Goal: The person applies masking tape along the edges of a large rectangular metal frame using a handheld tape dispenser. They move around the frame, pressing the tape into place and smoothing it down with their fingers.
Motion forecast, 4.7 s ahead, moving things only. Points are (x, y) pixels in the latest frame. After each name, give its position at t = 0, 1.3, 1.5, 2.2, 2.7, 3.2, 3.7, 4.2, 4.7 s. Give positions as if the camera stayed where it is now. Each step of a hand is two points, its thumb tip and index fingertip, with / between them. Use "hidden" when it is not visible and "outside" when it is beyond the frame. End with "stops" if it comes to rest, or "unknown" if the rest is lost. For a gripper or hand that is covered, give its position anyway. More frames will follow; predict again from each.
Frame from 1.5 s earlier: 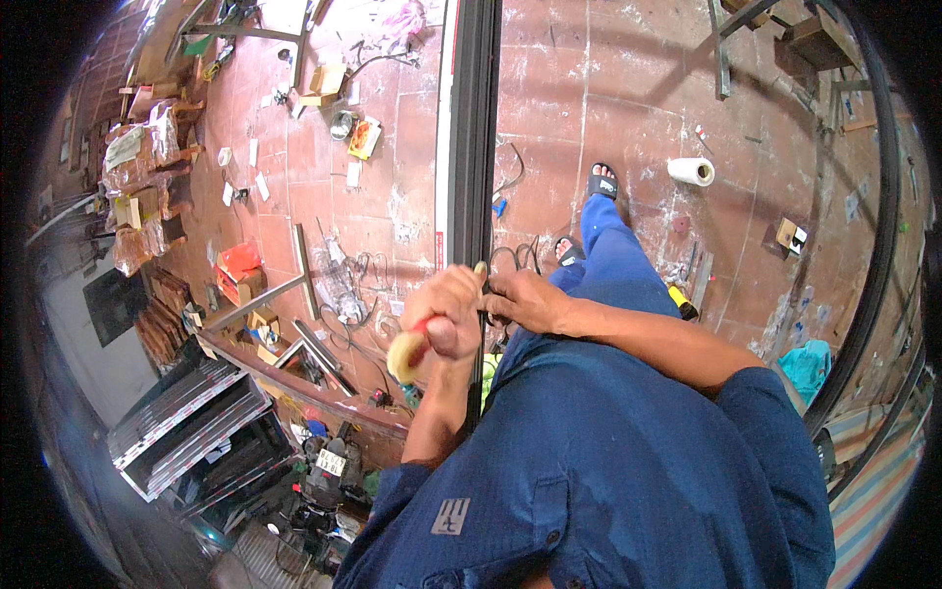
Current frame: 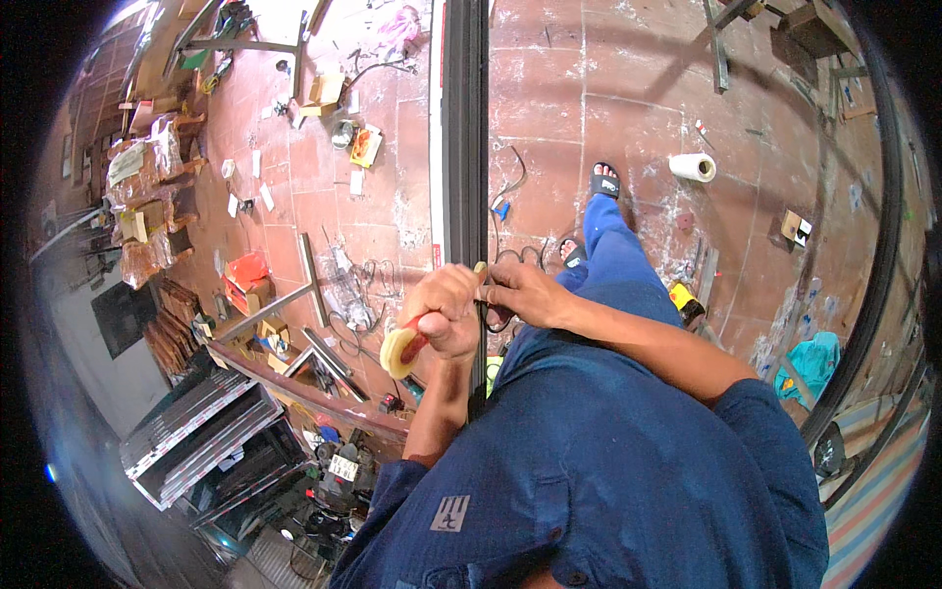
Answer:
red-handled roller tool with cream wheels: (427, 321) (421, 283) (424, 253) (418, 228) (412, 208) (411, 170) (408, 147) (403, 85) (406, 83)
long black rubber seal strip: (483, 302) (481, 289) (483, 271) (480, 247) (478, 234) (482, 240) (481, 245) (483, 258) (479, 257)
left hand: (422, 328)/(451, 309) (408, 278)/(450, 272) (413, 261)/(451, 252) (403, 229)/(448, 227) (388, 196)/(442, 200) (395, 161)/(443, 171) (385, 133)/(441, 141) (378, 74)/(440, 87) (379, 65)/(436, 86)
right hand: (479, 293)/(488, 304) (477, 266)/(491, 285) (477, 260)/(492, 276) (481, 227)/(490, 246) (479, 215)/(489, 229) (478, 220)/(494, 231) (479, 225)/(492, 236) (477, 231)/(500, 247) (479, 231)/(506, 244)

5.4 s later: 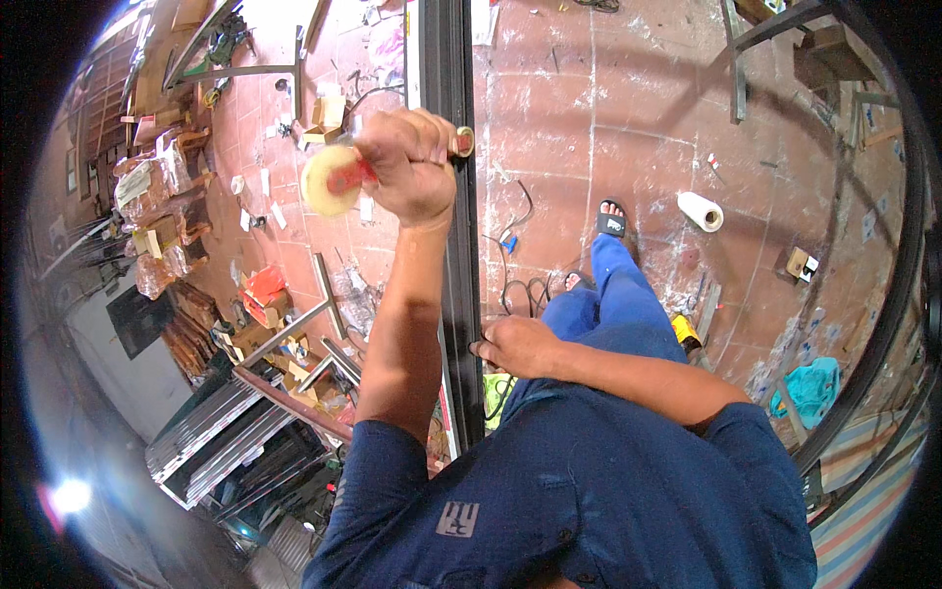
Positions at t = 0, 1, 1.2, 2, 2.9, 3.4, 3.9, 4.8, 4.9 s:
red-handled roller tool with cream wheels: (375, 166) (500, 400) (513, 389) (506, 383) (535, 378) (536, 375) (531, 364) (537, 377) (539, 379)
long black rubber seal strip: (478, 346) (484, 238) (477, 163) hidden (482, 436) (505, 397) (505, 385) (495, 462) (495, 462)
left hand: (340, 148)/(408, 151) (513, 391)/(500, 379) (519, 383)/(500, 371) (508, 383)/(504, 389) (511, 392)/(510, 393) (537, 348)/(530, 351) (546, 346)/(529, 346) (503, 479)/(497, 478) (502, 478)/(497, 477)
right hand: (473, 349)/(493, 346) (483, 228)/(488, 230) (490, 141)/(487, 144) outside (566, 351)/(530, 348) (523, 368)/(503, 379) (520, 361)/(505, 367) (537, 361)/(495, 371) (535, 363)/(494, 372)

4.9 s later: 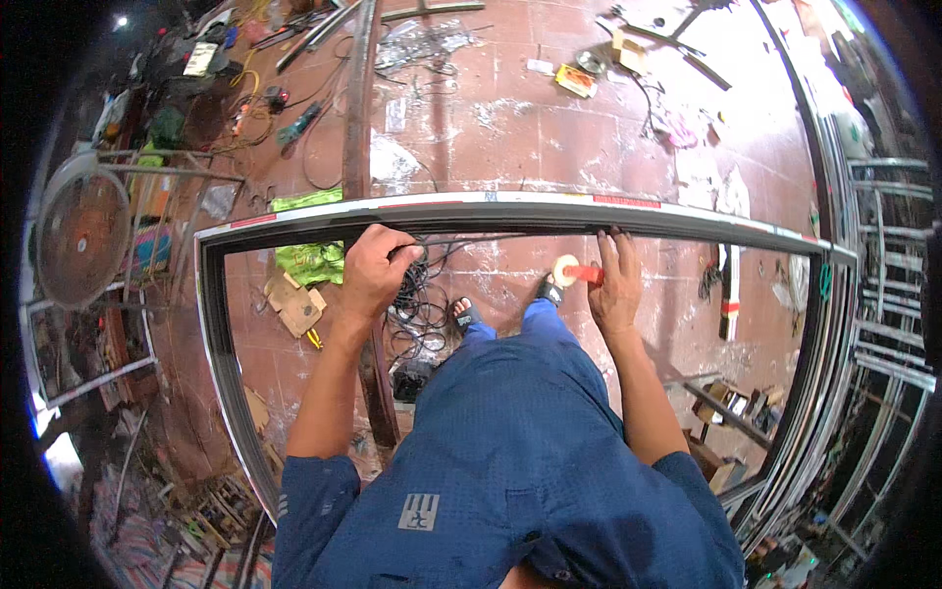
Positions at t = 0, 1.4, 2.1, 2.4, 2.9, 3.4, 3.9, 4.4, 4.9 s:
red-handled roller tool with cream wheels: (589, 274) (563, 267) (499, 277) (498, 275) (497, 274) (488, 270) (489, 270) (514, 274) (521, 258)
long black rubber seal strip: (474, 240) (475, 224) (453, 225) (456, 224) (465, 225) (470, 222) (475, 221) (490, 222) (497, 221)
left hand: (417, 251)/(410, 242) (419, 233)/(424, 222) (416, 234)/(423, 224) (417, 237)/(426, 228) (445, 238)/(446, 231) (456, 237)/(462, 222) (460, 240)/(469, 226) (468, 238)/(476, 229) (468, 238)/(472, 233)
right hand: (602, 267)/(602, 231) (577, 270)/(581, 228) (512, 263)/(497, 229) (514, 263)/(498, 228) (512, 261)/(498, 229) (502, 260)/(491, 225) (504, 256)/(488, 224) (528, 260)/(521, 226) (534, 258)/(528, 223)

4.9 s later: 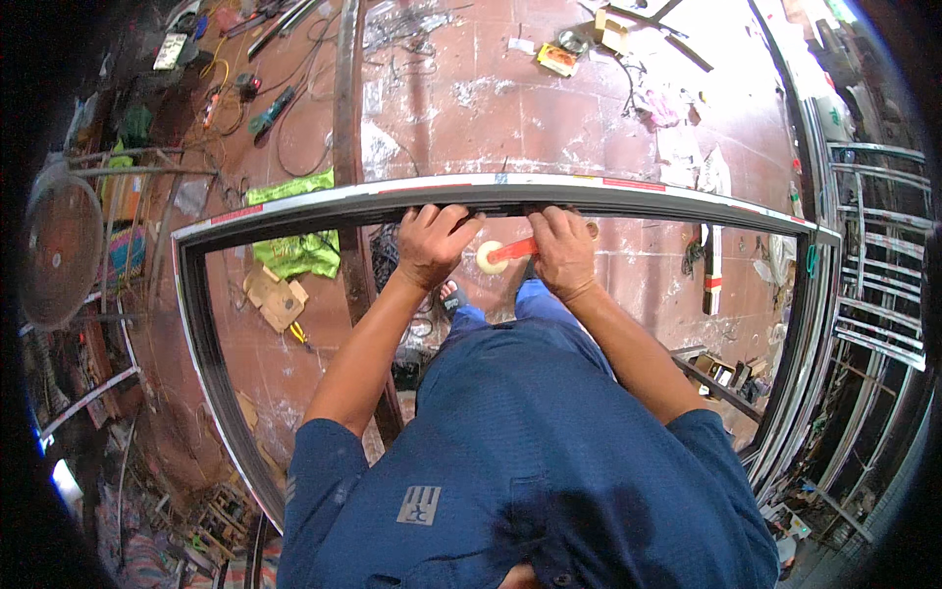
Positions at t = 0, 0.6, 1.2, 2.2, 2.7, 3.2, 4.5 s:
red-handled roller tool with cream wheels: (524, 247) (553, 250) (577, 249) (491, 259) (505, 256) (660, 200) (611, 199)
long black rubber seal strip: (503, 211) (517, 212) (532, 212) (485, 211) (493, 210) stops
right hand: (537, 247)/(531, 212) (567, 246)/(564, 214) (593, 243)/(593, 213) (507, 250)/(498, 215) (516, 253)/(506, 217) (640, 196)/(636, 204) (594, 207)/(600, 200)

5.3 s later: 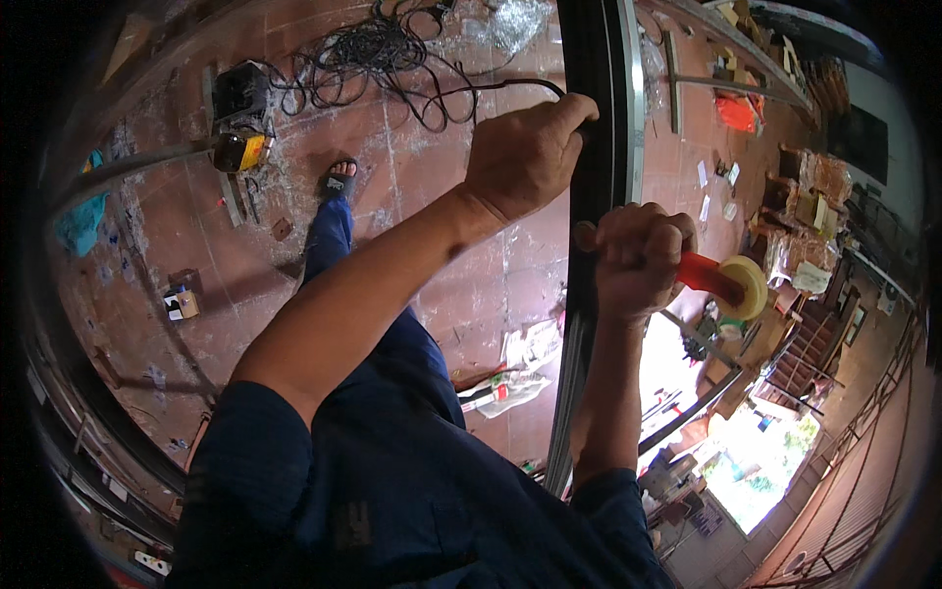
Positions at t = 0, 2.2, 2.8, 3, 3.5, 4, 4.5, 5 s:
red-handled roller tool with cream wheels: (686, 268) (700, 202) (689, 204) (692, 218) (681, 261) (674, 286) (666, 317) (662, 307)
long black rubber seal strip: (551, 88) (525, 168) (523, 139) (518, 139) (503, 151) (499, 160) (484, 161) (491, 169)
left hand: (578, 133)/(588, 118) (701, 249)/(638, 210) (710, 233)/(639, 187) (723, 235)/(645, 204) (707, 292)/(630, 244) (697, 315)/(632, 267) (679, 363)/(621, 296) (689, 339)/(624, 290)
right hand: (666, 230)/(650, 244) (550, 129)/(529, 100) (549, 112)/(522, 94) (543, 100)/(504, 87) (546, 93)/(527, 86) (553, 98)/(518, 89) (549, 83)/(514, 72) (538, 93)/(520, 83)

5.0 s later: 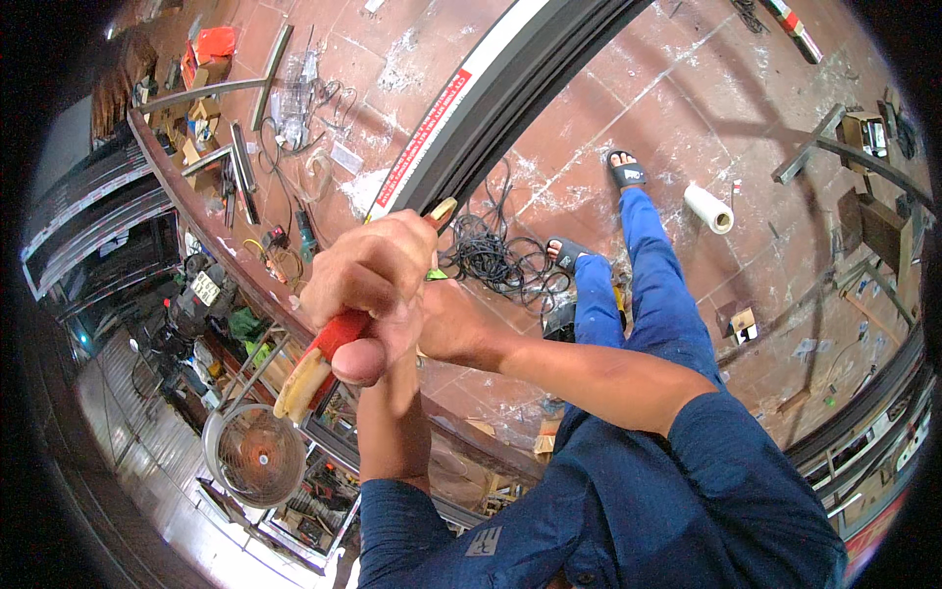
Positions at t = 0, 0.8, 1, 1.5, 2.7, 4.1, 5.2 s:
red-handled roller tool with cream wheels: (349, 324) (356, 279) (357, 281) (394, 181) (328, 381) (333, 375) (339, 388)
long black rubber seal strip: (468, 247) (477, 246) (476, 249) (489, 243) (393, 293) (415, 288) (414, 302)
left hand: (335, 408)/(393, 300) (323, 382)/(404, 272) (334, 380)/(410, 265) (329, 313)/(447, 188) (329, 452)/(365, 370) (334, 447)/(365, 367) (344, 467)/(371, 382)
right hand: (395, 315)/(403, 313) (380, 332)/(386, 318) (374, 337)/(380, 315) (376, 345)/(379, 318) (383, 313)/(393, 315) (390, 317)/(414, 321) (395, 317)/(409, 324)

